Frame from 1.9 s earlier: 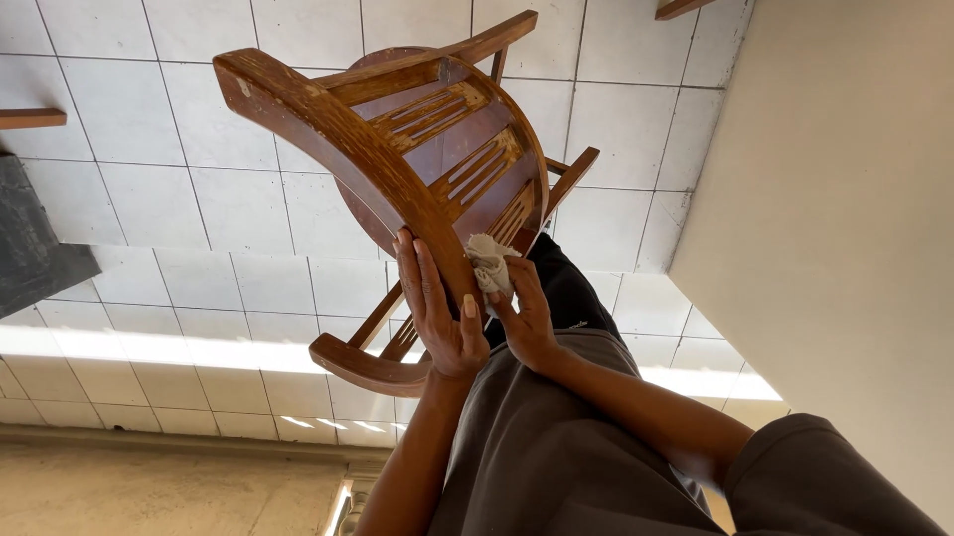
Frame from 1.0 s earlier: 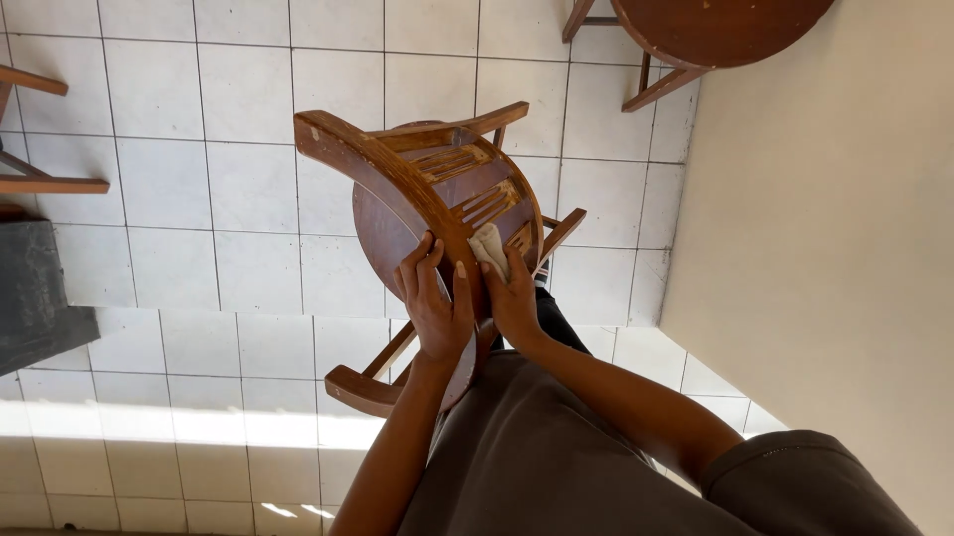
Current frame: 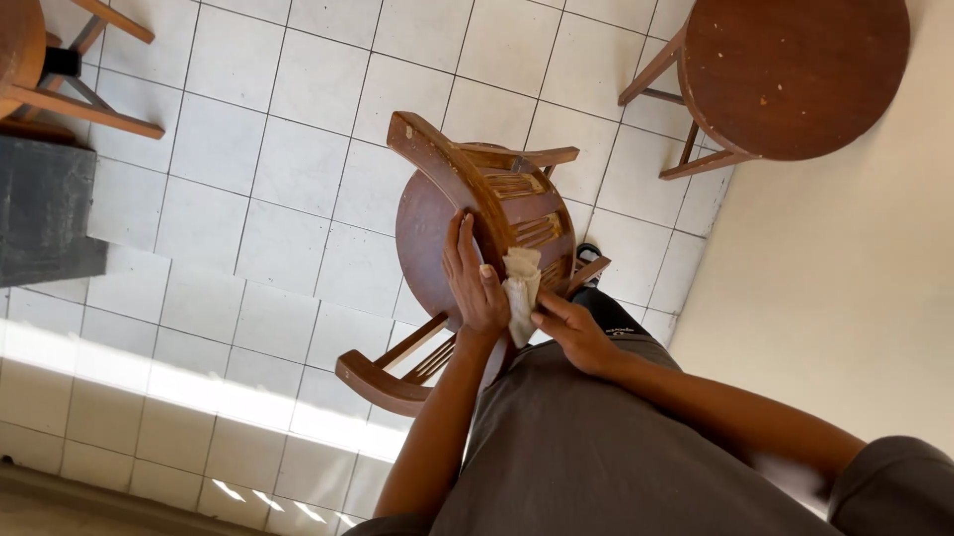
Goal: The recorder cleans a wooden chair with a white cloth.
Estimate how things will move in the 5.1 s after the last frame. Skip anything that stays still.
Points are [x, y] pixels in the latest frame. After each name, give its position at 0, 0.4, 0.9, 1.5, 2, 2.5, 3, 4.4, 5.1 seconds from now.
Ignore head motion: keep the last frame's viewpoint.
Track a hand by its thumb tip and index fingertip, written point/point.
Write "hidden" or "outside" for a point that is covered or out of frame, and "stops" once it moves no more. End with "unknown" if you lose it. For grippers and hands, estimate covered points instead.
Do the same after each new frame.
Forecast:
white cloth: [520, 292] [475, 162] [510, 177] [561, 246] [528, 171] [522, 165] [532, 169] [546, 163] [470, 120]
left hand: [481, 265]/[467, 215] [511, 244]/[485, 204] [527, 237]/[502, 197] [498, 194]/[492, 195] [522, 178]/[488, 155] [536, 181]/[465, 156] [529, 186]/[482, 161] [539, 188]/[503, 165] [543, 186]/[506, 164]
right hand: [538, 304]/[527, 274] [490, 181]/[477, 145] [526, 209]/[510, 175] [574, 247]/[563, 233] [541, 188]/[527, 168] [528, 178]/[516, 167] [538, 179]/[531, 174] [551, 168]/[545, 165] [490, 126]/[466, 116]

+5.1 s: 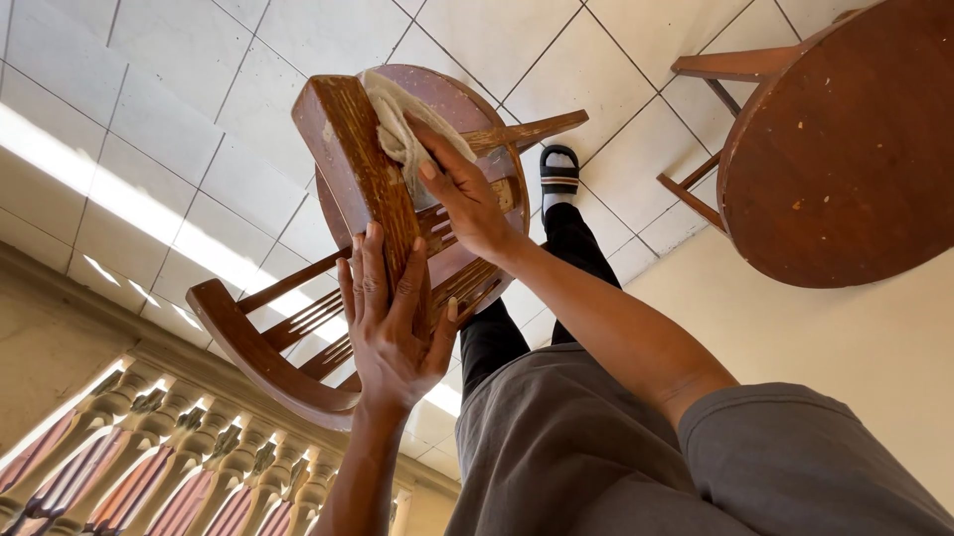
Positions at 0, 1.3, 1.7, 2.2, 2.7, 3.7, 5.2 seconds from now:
wooden chair with curved slatted back: [395, 231] [395, 231] [395, 231] [395, 231] [395, 231] [393, 244] [504, 235]
white cloth: [405, 131] [476, 198] [508, 186] [496, 187] [455, 299] [463, 323] [674, 285]
left hand: [447, 299]/[414, 245] [448, 302]/[422, 250] [446, 300]/[417, 246] [445, 313]/[413, 247] [399, 350]/[367, 255] [405, 380]/[442, 315] [549, 428]/[559, 383]
right hand: [427, 158]/[404, 118] [478, 231]/[466, 204] [501, 214]/[502, 188] [487, 207]/[487, 180] [483, 285]/[453, 262] [434, 333]/[480, 303] [636, 298]/[706, 279]

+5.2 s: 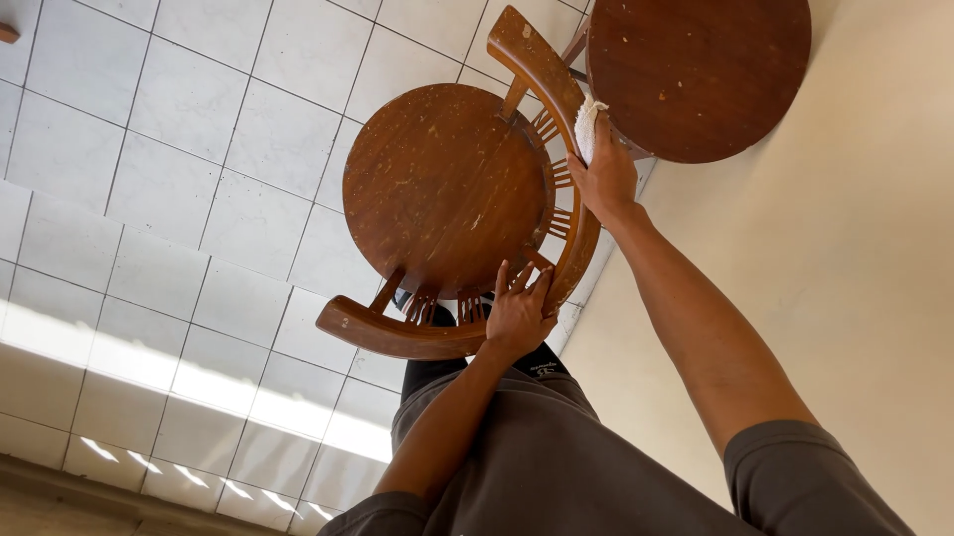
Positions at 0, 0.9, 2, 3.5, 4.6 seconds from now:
wooden chair with curved slatted back: [465, 201] [465, 202] [493, 208] stops
white cloth: [587, 128] [593, 127] [308, 239] [56, 74] [427, 193]
left hand: [557, 317]/[546, 267] [520, 326]/[498, 291] [279, 225]/[317, 224] [28, 79]/[97, 68] [388, 121]/[391, 116]
right hand: [568, 157]/[604, 109] [573, 158]/[612, 113] [322, 270]/[358, 207] [84, 60]/[155, 47] [432, 205]/[440, 206]

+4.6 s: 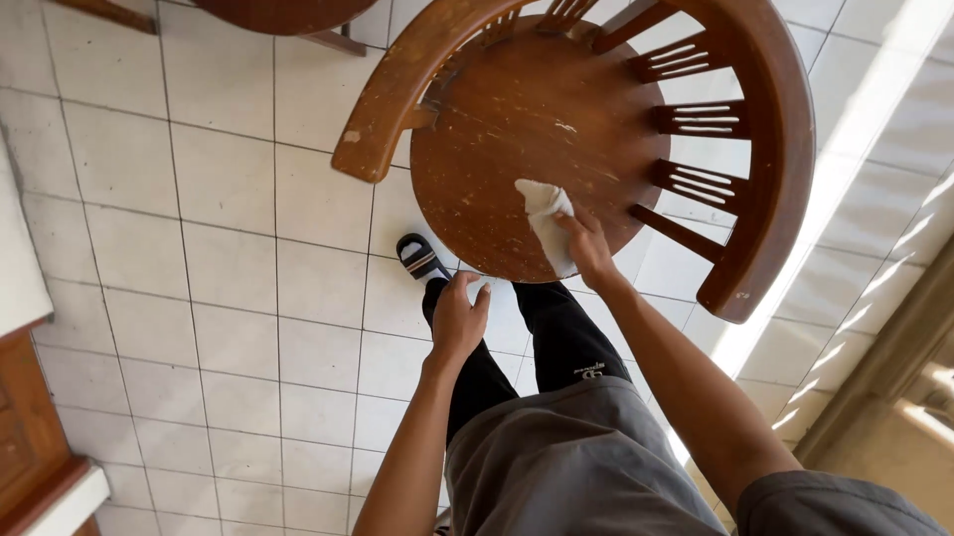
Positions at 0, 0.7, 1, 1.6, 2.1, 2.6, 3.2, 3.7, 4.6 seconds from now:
white cloth: [547, 220] [573, 116] [510, 113] [561, 82] [621, 136] [588, 130] [635, 173] [626, 153] [598, 206]
left hand: [487, 287]/[477, 280] [485, 168]/[470, 136] [487, 169]/[470, 137] [485, 169]/[471, 140] [490, 172]/[474, 139] [488, 171]/[475, 139] [500, 177]/[499, 147] stops
right hand: [563, 216]/[557, 201] [556, 144]/[562, 116] [510, 143]/[516, 104] [521, 93]/[509, 59] [608, 125]/[642, 120] [555, 143]/[585, 119] [611, 176]/[643, 166] [603, 147]/[640, 136] [572, 214]/[594, 192]

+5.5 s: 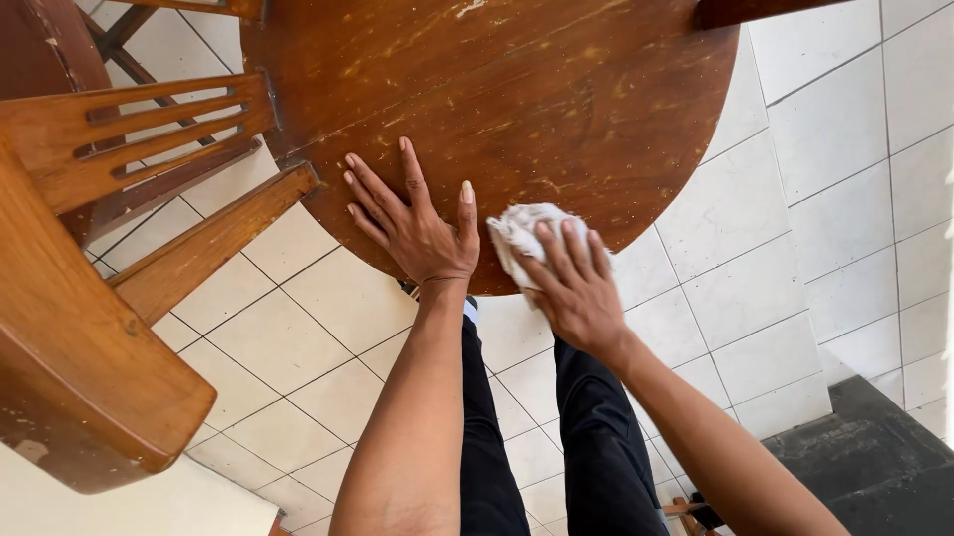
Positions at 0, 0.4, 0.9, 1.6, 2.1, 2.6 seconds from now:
white cloth: [540, 247] [493, 129] [533, 105] [448, 247] [622, 303] [725, 347]
left hand: [466, 184]/[403, 140] [454, 195]/[378, 148] [407, 236]/[356, 173] [460, 346]/[421, 297] [422, 425]/[405, 408] [416, 425]/[421, 426]
right hand: [529, 284]/[523, 242] [471, 179]/[476, 121] [492, 105]/[532, 57] [457, 281]/[436, 244] [639, 319]/[621, 287] [733, 320]/[727, 316]

